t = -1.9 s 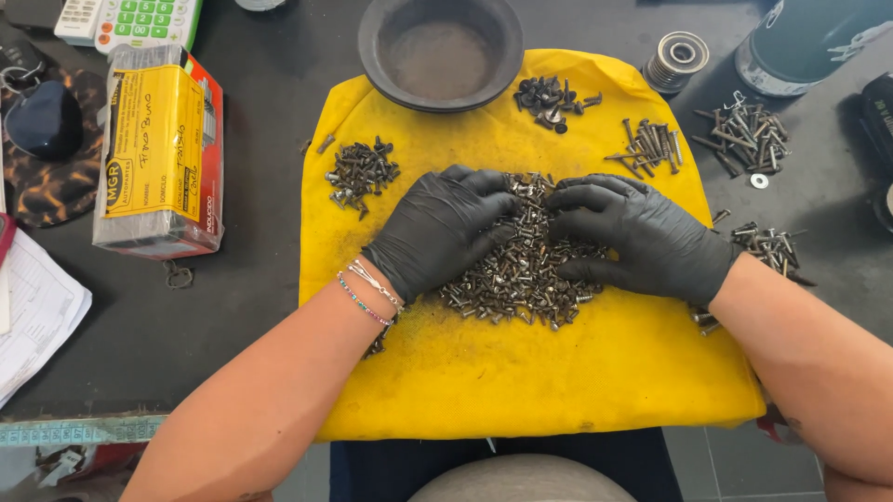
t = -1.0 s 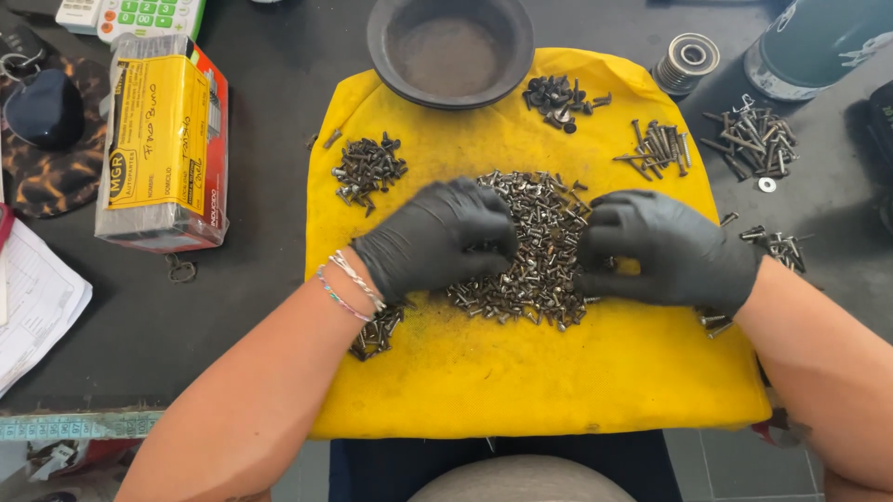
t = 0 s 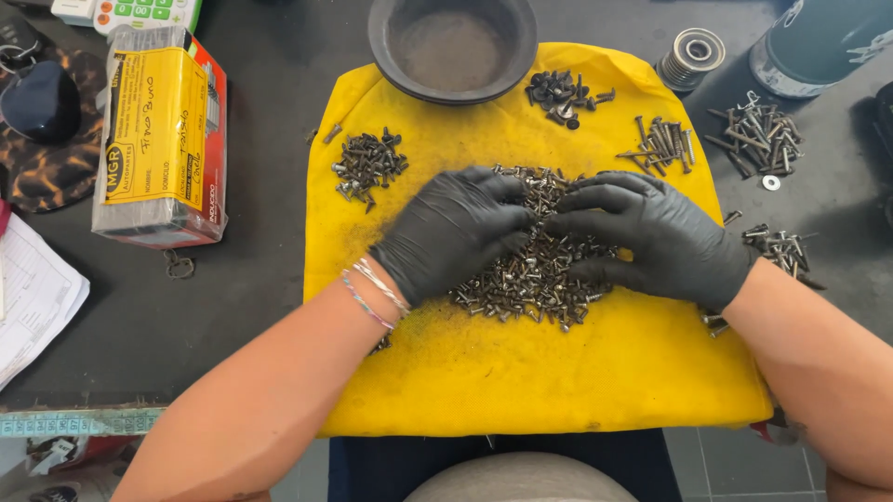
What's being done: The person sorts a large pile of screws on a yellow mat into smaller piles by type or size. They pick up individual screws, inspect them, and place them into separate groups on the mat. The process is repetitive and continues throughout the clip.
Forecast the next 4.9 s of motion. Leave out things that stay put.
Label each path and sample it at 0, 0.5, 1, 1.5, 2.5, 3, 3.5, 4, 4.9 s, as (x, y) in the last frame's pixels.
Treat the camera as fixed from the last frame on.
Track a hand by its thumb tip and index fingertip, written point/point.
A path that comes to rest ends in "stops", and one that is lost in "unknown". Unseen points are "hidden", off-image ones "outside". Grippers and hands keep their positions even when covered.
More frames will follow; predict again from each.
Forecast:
left hand: (530, 236)/(531, 219) (541, 231)/(534, 216) (516, 211)/(523, 199) (515, 226)/(499, 227) (398, 139)/(403, 128) (392, 148)/(388, 143) (460, 191)/(462, 180) (451, 198)/(462, 187) (450, 195)/(452, 190)

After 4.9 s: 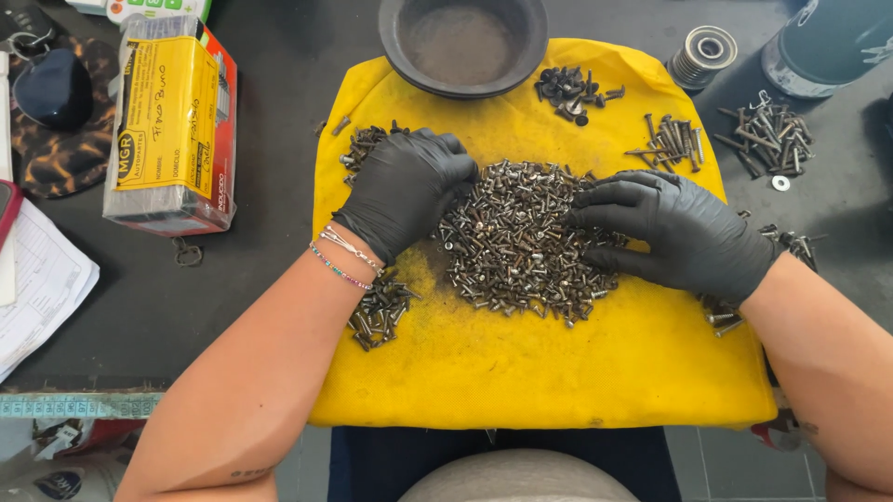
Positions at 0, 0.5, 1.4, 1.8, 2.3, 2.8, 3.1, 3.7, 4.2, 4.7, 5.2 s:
thin metal screw: hidden (420, 154) (392, 271) hidden hidden hidden hidden hidden hidden hidden hidden
left hand: (456, 188)/(458, 183) (416, 148)/(418, 138) (370, 263)/(393, 259) (409, 228)/(426, 226) (462, 249)/(481, 198) (438, 265)/(447, 245) (445, 262)/(450, 243) (390, 276)/(406, 271) (376, 191)/(390, 171) (373, 192)/(388, 174) (360, 196)/(377, 192)

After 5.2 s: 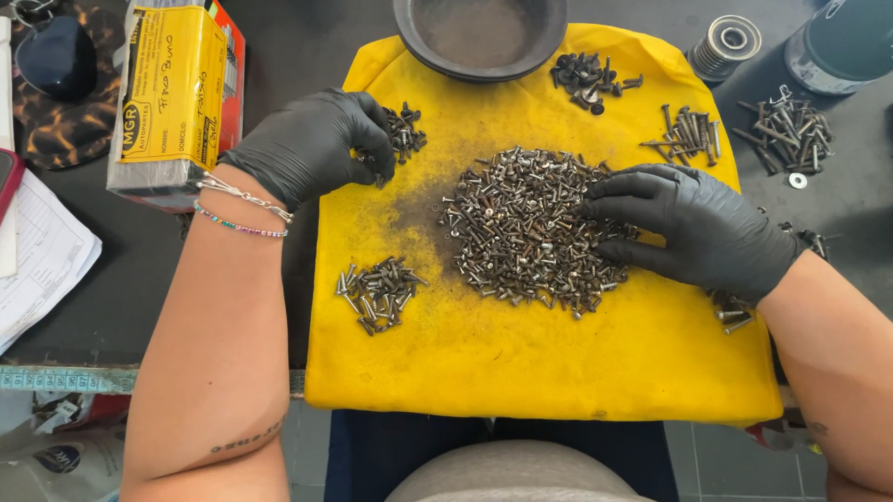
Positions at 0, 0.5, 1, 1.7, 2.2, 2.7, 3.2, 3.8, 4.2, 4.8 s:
left hand: (370, 181)/(388, 177) (384, 161)/(408, 144) (447, 196)/(460, 178) (480, 221)/(502, 219) (493, 222)/(495, 224) (537, 218)/(540, 219) (570, 237)/(555, 233) (527, 302)/(520, 294) (545, 295)/(526, 294) (513, 285)/(512, 271)
right hand: (605, 254)/(581, 210) (605, 253)/(580, 209) (605, 254)/(578, 208) (594, 279)/(582, 252) (602, 260)/(582, 227) (588, 267)/(580, 222) (586, 278)/(584, 239) (701, 248)/(674, 238) (730, 225)/(690, 197) (621, 255)/(612, 239)

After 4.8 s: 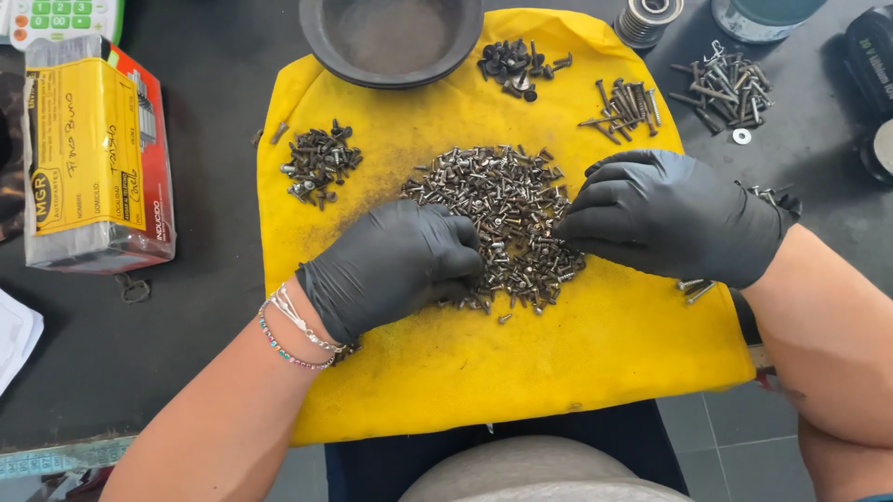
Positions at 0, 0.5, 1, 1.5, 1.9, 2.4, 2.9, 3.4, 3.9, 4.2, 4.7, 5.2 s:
left hand: (468, 292)/(464, 279) (469, 288)/(458, 297) (473, 305)/(471, 296) (523, 255)/(515, 249) (509, 254)/(516, 261) (524, 328)/(553, 296) (500, 296)/(491, 291) (453, 266)/(436, 238) (459, 261)/(445, 240) (442, 234)/(459, 204) (424, 220)/(433, 220) (457, 219)/(472, 220)
right hand: (571, 245)/(561, 229) (566, 231)/(565, 217) (563, 229)/(560, 215) (538, 277)/(530, 239) (561, 263)/(551, 247) (665, 217)/(640, 204) (654, 232)/(637, 218) (556, 275)/(527, 247) (553, 289)/(520, 249) (550, 303)/(505, 247) (552, 288)/(518, 235) (549, 257)/(524, 207)

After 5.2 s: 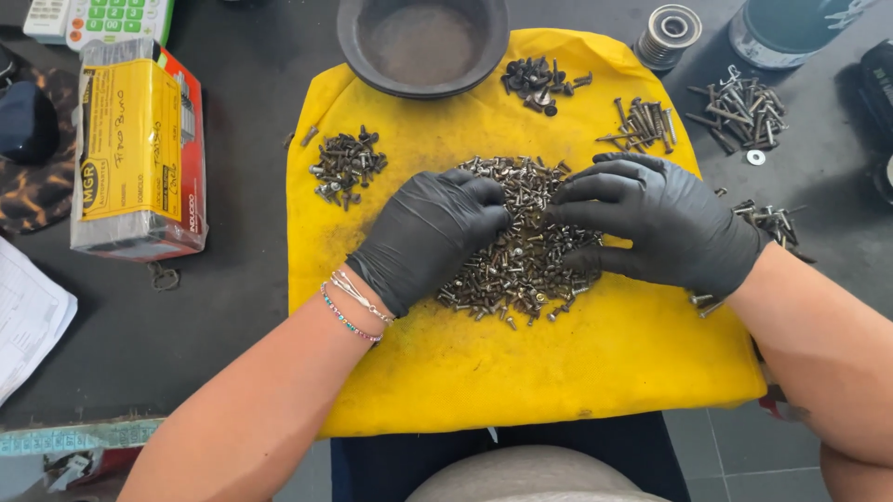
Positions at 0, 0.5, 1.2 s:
left hand: (478, 224)/(493, 225) (498, 209)/(499, 201) (462, 208)/(468, 217)
right hand: (566, 265)/(544, 215) (568, 246)/(553, 209) (551, 234)/(535, 202)

